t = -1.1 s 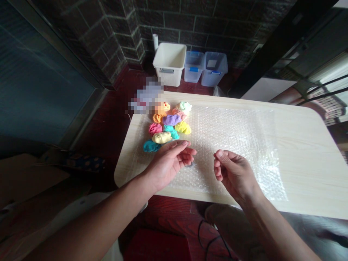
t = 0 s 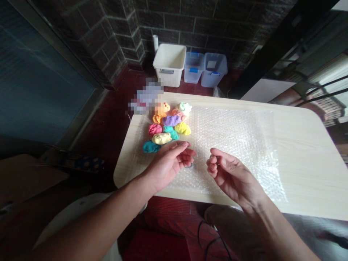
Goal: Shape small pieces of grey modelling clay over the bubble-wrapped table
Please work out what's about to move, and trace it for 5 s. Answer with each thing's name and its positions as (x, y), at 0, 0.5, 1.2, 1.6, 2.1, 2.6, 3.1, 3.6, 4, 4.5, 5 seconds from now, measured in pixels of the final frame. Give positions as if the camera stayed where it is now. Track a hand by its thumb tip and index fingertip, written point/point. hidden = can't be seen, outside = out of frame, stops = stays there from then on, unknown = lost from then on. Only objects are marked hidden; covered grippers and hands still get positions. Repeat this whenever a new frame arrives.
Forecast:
small elongated grey clay piece: (214, 157) (217, 161) (219, 160) (223, 161) (210, 160) (202, 163) (197, 157) stops
left hand: (189, 144)/(190, 146) (189, 144)/(190, 146) (197, 149)/(196, 152) (204, 156)/(204, 161) (209, 166)/(205, 161) (206, 167)/(204, 161) (202, 161)/(200, 155) (201, 157)/(199, 152) (202, 160)/(201, 155) stops
right hand: (220, 161)/(214, 152) (223, 160)/(215, 167) (221, 159)/(214, 165) (225, 153)/(219, 168) (215, 161)/(211, 155) (211, 164)/(210, 162) (217, 158)/(216, 163) (219, 157)/(216, 160) (219, 161)/(215, 157) (220, 164)/(222, 165) (218, 162)/(221, 166)

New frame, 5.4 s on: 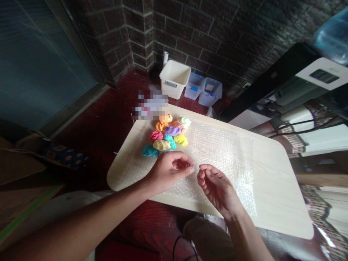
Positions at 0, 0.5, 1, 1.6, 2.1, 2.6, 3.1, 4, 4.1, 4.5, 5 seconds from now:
small elongated grey clay piece: (192, 166) (192, 166) (192, 166) (192, 166) (196, 168) (198, 173) stops
left hand: (196, 169)/(195, 166) (195, 170)/(195, 166) (195, 170)/(194, 166) (195, 170)/(195, 166) (196, 166)/(196, 171) (200, 176)/(200, 171) (199, 176)/(200, 172) (200, 177)/(199, 173) (200, 179)/(199, 172) (200, 177)/(199, 172) (199, 175)/(199, 171)
right hand: (206, 171)/(202, 168) (208, 169)/(204, 176) (206, 170)/(206, 172) (202, 171)/(201, 169) (202, 171)/(200, 166) (200, 178)/(201, 174) (198, 179)/(200, 175) (199, 179)/(200, 173) (199, 179)/(199, 174) (200, 178)/(200, 175) (200, 179)/(202, 172)

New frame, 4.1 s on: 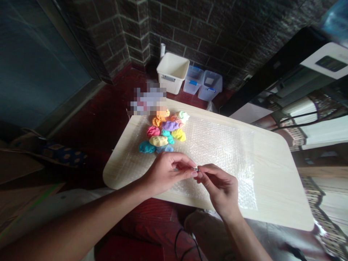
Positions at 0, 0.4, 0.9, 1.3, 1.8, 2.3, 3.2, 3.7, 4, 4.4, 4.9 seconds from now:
lump of grey modelling clay: hidden hidden hidden hidden hidden hidden (183, 169) (188, 167) (191, 168) (189, 170) (192, 182)
small elongated grey clay piece: (196, 170) (196, 169) (197, 169) (197, 169) (197, 169) (197, 168) (197, 163) (194, 161) stops
left hand: (199, 175)/(197, 168) (198, 173)/(198, 167) (197, 171)/(197, 167) (198, 172)/(198, 169) (199, 173)/(198, 167) (198, 171)/(198, 167) (184, 170)/(188, 166) (186, 171)/(189, 168) (190, 172)/(194, 167) (187, 179)/(193, 167) (197, 192)/(193, 181)
right hand: (198, 175)/(198, 170) (199, 174)/(199, 171) (199, 175)/(201, 168) (198, 175)/(198, 173) (199, 173)/(199, 172) (199, 174)/(199, 169) (198, 165)/(198, 164) (200, 166)/(199, 162) (198, 169)/(194, 163) (189, 176)/(189, 165) (198, 183)/(196, 181)

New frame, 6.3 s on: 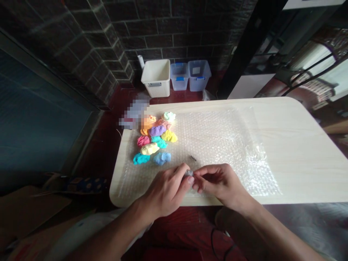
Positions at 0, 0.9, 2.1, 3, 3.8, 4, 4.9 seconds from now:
left hand: (191, 178)/(190, 182) (187, 173)/(184, 183) (191, 181)/(190, 184) (190, 180)/(190, 183) (191, 182)/(190, 182) (188, 179)/(187, 182) (191, 181)/(191, 175)
right hand: (194, 180)/(188, 181) (190, 181)/(185, 181) (191, 179)/(193, 183) (191, 178)/(194, 181) (188, 181)/(193, 185) (188, 183)/(194, 185) (195, 171)/(192, 174)

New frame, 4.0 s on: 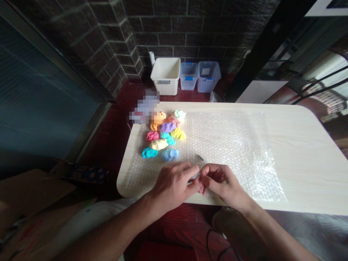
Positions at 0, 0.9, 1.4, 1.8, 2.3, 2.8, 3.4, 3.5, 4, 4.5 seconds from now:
tiny grey clay bit: hidden (201, 170) (216, 162) (220, 164) (213, 162) (218, 165) (222, 172) (225, 167) (220, 165) (219, 163)
left hand: (195, 177)/(194, 180) (198, 180)/(198, 173) stops
right hand: (197, 181)/(202, 183) (205, 170)/(202, 173) (218, 163)/(216, 158) (217, 160)/(219, 165) (215, 160)/(210, 160) (220, 166)/(216, 161) (221, 172)/(218, 171) (224, 167)/(221, 172) (220, 164)/(217, 164) (217, 160)/(219, 168)

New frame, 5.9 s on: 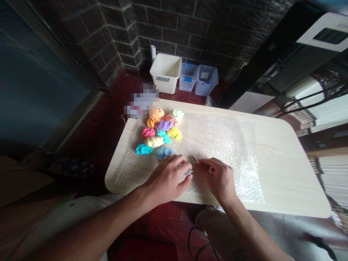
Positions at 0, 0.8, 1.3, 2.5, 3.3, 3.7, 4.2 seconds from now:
tiny grey clay bit: hidden hidden (206, 158) (214, 169) (210, 173) (215, 174) (216, 177)
left hand: (190, 174)/(192, 173) (198, 168)/(195, 165) (193, 162)/(192, 158) stops
right hand: (197, 163)/(196, 163) (196, 170)/(191, 167) (205, 160)/(203, 156) (214, 169)/(212, 176) (213, 175)/(210, 164) (216, 175)/(212, 173) (217, 179)/(217, 174)

